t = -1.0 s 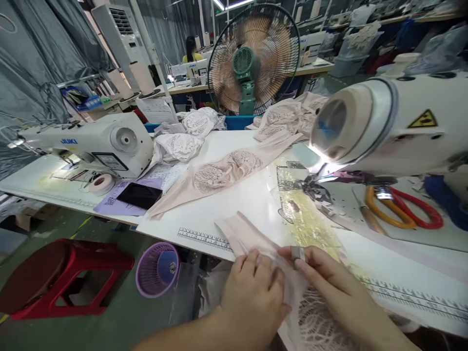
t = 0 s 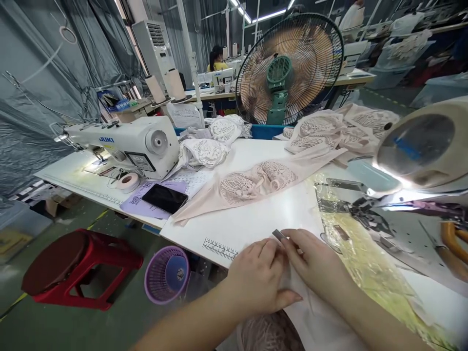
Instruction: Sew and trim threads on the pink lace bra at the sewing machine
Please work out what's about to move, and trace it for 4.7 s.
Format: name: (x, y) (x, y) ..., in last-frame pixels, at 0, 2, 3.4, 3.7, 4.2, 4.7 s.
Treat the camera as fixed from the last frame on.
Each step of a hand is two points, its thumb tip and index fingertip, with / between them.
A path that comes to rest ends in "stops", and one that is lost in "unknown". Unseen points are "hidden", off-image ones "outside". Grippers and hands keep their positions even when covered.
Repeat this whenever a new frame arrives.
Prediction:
pink lace bra: (314, 317) (311, 312) (309, 309) (310, 308) (312, 321) (320, 328)
small flat metal tool: (279, 237) hidden hidden (291, 242) (294, 251) (288, 248)
left hand: (305, 304)/(283, 249) (300, 288)/(284, 248) (298, 288)/(282, 249) (297, 288)/(283, 248) (302, 298)/(293, 257) (304, 320)/(300, 265)

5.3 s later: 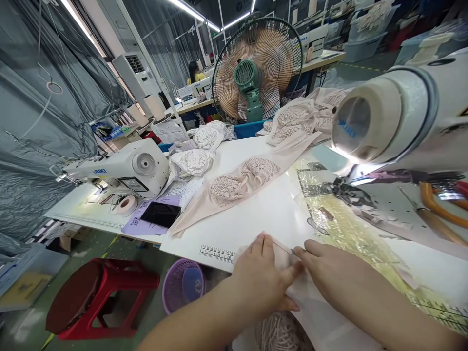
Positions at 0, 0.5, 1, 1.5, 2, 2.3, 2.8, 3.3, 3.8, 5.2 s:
pink lace bra: (325, 318) (327, 319) (331, 324) (336, 326) (349, 344) (345, 346) (350, 350) (348, 349) outside outside
small flat metal tool: (295, 252) (293, 249) (302, 258) (334, 268) (315, 264) (301, 259) (321, 272) (315, 267) (330, 278) (362, 294)
left hand: (305, 317)/(303, 257) (305, 317)/(303, 261) (300, 313)/(302, 260) (304, 311)/(298, 261) outside/(321, 278) outside/(323, 280) outside/(327, 280) outside/(327, 280) (333, 349)/(327, 281) outside/(365, 305)
right hand: (317, 265)/(305, 273) (310, 260)/(298, 262) (322, 268)/(309, 274) (354, 285)/(335, 286) (330, 273)/(316, 270) (315, 268)/(307, 270) (355, 294)/(336, 296) (336, 280)/(320, 277) (372, 302)/(346, 303) (402, 322)/(371, 316)

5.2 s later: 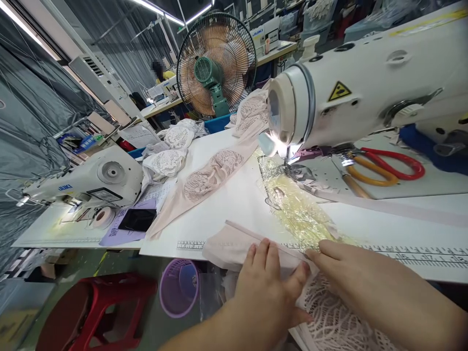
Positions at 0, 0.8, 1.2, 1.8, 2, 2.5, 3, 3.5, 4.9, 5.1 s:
pink lace bra: (316, 307) (317, 309) (321, 311) (285, 299) (279, 295) (279, 294) (282, 292) (284, 293) (307, 289) (309, 290)
small flat metal tool: (306, 254) hidden hidden (291, 255) (275, 240) (260, 240) (268, 241) (278, 243) (305, 248) (302, 246)
left hand: (312, 326)/(306, 262) (310, 323)/(305, 260) (312, 318)/(305, 261) (259, 270)/(259, 245) (261, 270)/(264, 245) (263, 268)/(266, 245) (264, 267)/(267, 246) (263, 266)/(267, 246) (309, 300)/(292, 252) (309, 301)/(292, 252)

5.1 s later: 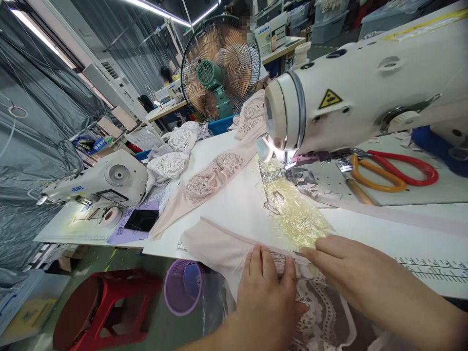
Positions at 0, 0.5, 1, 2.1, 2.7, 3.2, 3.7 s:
pink lace bra: (306, 297) (306, 299) (303, 297) (321, 306) (326, 302) stops
small flat metal tool: (299, 253) (314, 256) (283, 250) (296, 251) (306, 252) (319, 254) (316, 253)
left hand: (306, 308)/(290, 258) (304, 309)/(290, 258) (300, 308)/(288, 254) (334, 323)/(315, 261) (340, 320)/(318, 261) (336, 318)/(318, 261) (331, 316)/(317, 260)
right hand: (324, 259)/(310, 267) (340, 263)/(323, 271) (302, 252)/(295, 265) (316, 254)/(312, 267) (328, 256)/(321, 268) (338, 259)/(328, 270) (339, 258)/(334, 271)

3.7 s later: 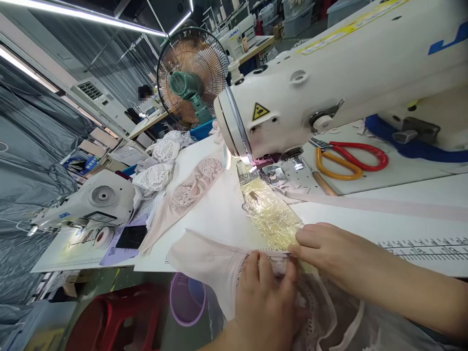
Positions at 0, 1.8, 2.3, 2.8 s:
pink lace bra: (301, 297) (302, 295) (301, 297) (284, 302)
small flat metal tool: (288, 252) hidden (316, 238) hidden
left hand: (309, 310)/(290, 258) (303, 315)/(291, 258) (307, 318)/(291, 260) (292, 317)/(269, 267)

